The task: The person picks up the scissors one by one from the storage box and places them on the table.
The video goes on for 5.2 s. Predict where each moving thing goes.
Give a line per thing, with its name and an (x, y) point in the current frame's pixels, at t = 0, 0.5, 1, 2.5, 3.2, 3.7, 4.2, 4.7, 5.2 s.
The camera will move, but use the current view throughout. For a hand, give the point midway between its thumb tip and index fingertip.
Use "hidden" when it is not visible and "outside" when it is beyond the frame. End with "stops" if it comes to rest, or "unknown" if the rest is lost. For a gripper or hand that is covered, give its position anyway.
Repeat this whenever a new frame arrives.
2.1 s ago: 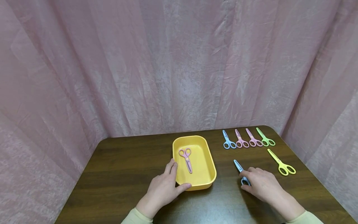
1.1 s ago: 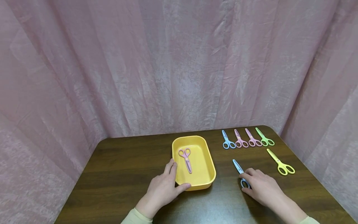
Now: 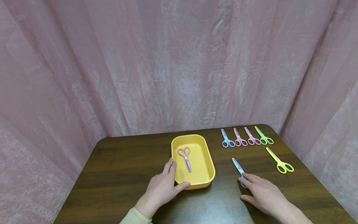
blue craft scissors: (241, 170) (245, 169) (250, 167) (262, 160) stops
right hand: (237, 187) (240, 185) (244, 181) (255, 171) stops

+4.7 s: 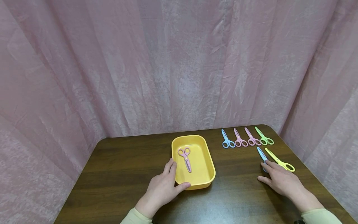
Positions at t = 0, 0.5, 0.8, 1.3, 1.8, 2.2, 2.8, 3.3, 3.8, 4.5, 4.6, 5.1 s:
right hand: (258, 170) (255, 169) (247, 164) (229, 157) (211, 155) (199, 157) (188, 159) (185, 160) (184, 158) (185, 162) (185, 162) (189, 163)

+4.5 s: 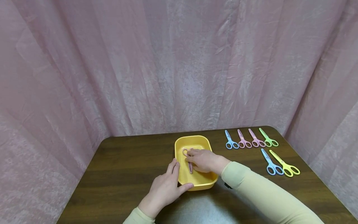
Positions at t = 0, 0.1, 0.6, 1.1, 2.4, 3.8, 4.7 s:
pink craft scissors: (190, 160) (191, 160) (192, 163) (193, 164) (193, 164) (194, 160) (199, 157)
right hand: (188, 163) (188, 163) (192, 164) (195, 164) (193, 172) (194, 169) (198, 166)

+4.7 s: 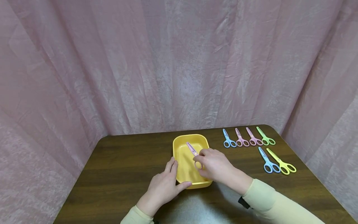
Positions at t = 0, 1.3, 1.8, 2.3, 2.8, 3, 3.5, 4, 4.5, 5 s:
pink craft scissors: (197, 156) (226, 153) (233, 157) (234, 164) (234, 165) (234, 165) (234, 165) (234, 166) (236, 166) (244, 164)
right hand: (196, 165) (223, 162) (230, 168) (232, 173) (232, 174) (231, 174) (230, 176) (228, 182) (230, 182) (236, 180)

